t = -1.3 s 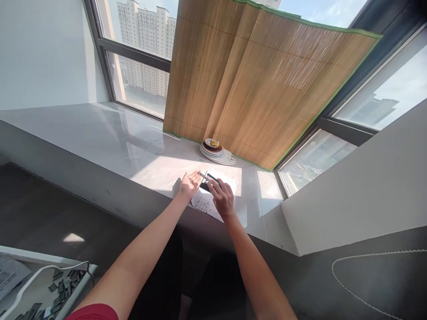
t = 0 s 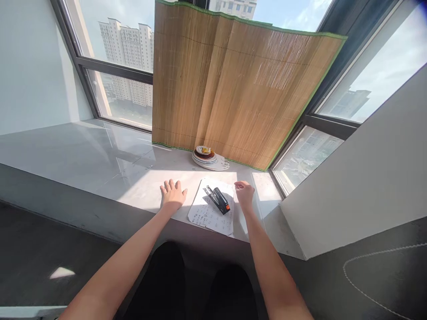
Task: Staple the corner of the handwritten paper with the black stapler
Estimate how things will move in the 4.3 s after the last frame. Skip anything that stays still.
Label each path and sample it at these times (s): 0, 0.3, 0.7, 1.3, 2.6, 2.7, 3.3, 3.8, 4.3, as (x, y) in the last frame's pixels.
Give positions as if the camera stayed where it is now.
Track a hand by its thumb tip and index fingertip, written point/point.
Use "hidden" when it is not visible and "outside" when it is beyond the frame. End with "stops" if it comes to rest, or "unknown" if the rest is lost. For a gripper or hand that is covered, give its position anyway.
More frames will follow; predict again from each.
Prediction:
left hand: (186, 184)/(182, 181) (188, 186)/(183, 182) (185, 186)/(182, 183) (192, 175)/(196, 175) (202, 189)/(202, 188) (204, 191)/(204, 191) (205, 195)/(205, 194) (204, 192)/(205, 190) (206, 200)/(208, 198)
right hand: (236, 186)/(231, 185) (235, 182)/(233, 182) (241, 194)/(237, 193) (241, 194)/(237, 192) (219, 202)/(218, 193) (219, 203)/(217, 193) (219, 203)/(217, 193) (224, 197)/(223, 191) (219, 204)/(215, 198)

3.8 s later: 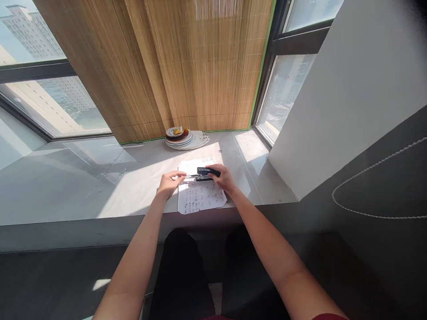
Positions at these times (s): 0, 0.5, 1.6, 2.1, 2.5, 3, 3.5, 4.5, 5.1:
black stapler: (207, 173) (200, 185) (225, 160) (223, 158) (222, 158) (222, 159) (222, 159) (226, 156) (229, 154)
left hand: (186, 177)/(187, 175) (191, 184)/(192, 181) (208, 172)/(215, 165) (211, 175)/(219, 166) (212, 176)/(219, 167) (211, 177)/(220, 169) (211, 176)/(220, 167) (211, 175)/(219, 166) (211, 175)/(217, 165)
right hand: (207, 174)/(203, 168) (201, 184)/(196, 178) (228, 161)/(222, 155) (225, 157)/(219, 152) (225, 157)/(217, 153) (225, 157)/(217, 154) (225, 157)/(217, 154) (230, 154)/(224, 149) (229, 155)/(229, 149)

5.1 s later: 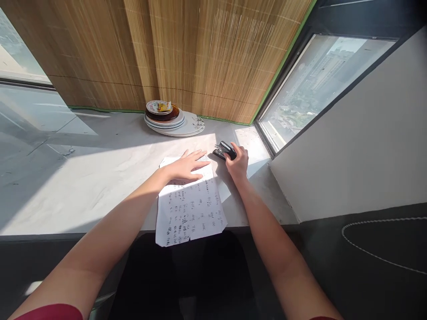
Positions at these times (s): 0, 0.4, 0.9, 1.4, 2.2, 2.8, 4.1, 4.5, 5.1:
black stapler: (225, 151) (224, 151) (223, 151) (196, 171) (216, 176) (216, 176) (216, 176) (197, 171) (197, 172)
left hand: (201, 176)/(210, 164) (183, 144)/(187, 140) (105, 171)/(98, 163) (103, 170)/(99, 163) (100, 171)/(99, 164) (101, 173)/(100, 166) (159, 190)/(170, 180) (164, 194)/(173, 181) (172, 197)/(176, 181)
right hand: (227, 154)/(228, 146) (225, 155)/(227, 154) (224, 156)/(227, 155) (199, 179)/(200, 177) (210, 155)/(208, 150) (165, 154)/(163, 144) (193, 157)/(191, 149) (194, 169)/(198, 173) (209, 188)/(206, 175)

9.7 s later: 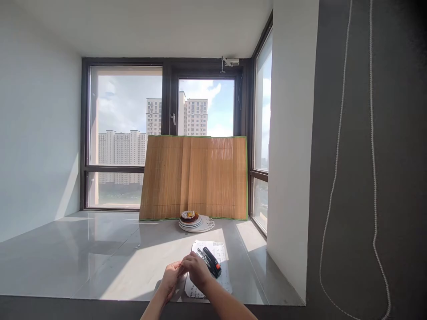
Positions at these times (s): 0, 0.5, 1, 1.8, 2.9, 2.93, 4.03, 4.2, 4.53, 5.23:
small staple strips: hidden (219, 239) (224, 240) (232, 243) stops

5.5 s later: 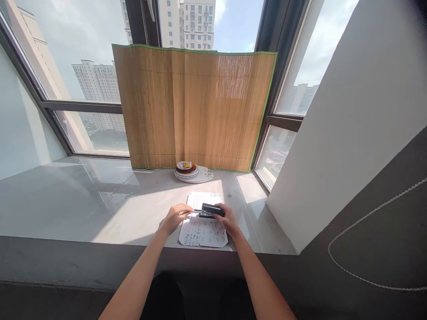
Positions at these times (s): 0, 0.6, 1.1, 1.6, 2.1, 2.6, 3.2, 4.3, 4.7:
black stapler: (211, 211) (204, 223) (240, 213) (235, 212) (236, 212) (232, 210) (224, 200) stops
handwritten paper: (204, 220) (204, 220) (200, 218) (204, 224) (205, 225) (206, 226) (209, 228) (213, 232) (213, 232)
left hand: (190, 213)/(194, 213) (197, 224)/(200, 214) (201, 220)/(201, 217) (224, 233)/(225, 216) (225, 233)/(229, 218) (226, 235)/(230, 221) (231, 235)/(232, 222) (213, 218)/(219, 213) (213, 219)/(219, 213)
right hand: (214, 214)/(213, 208) (205, 225)/(204, 218) (242, 213)/(243, 208) (235, 214)/(235, 207) (239, 214)/(235, 207) (235, 212)/(229, 203) (226, 201)/(221, 195) stops

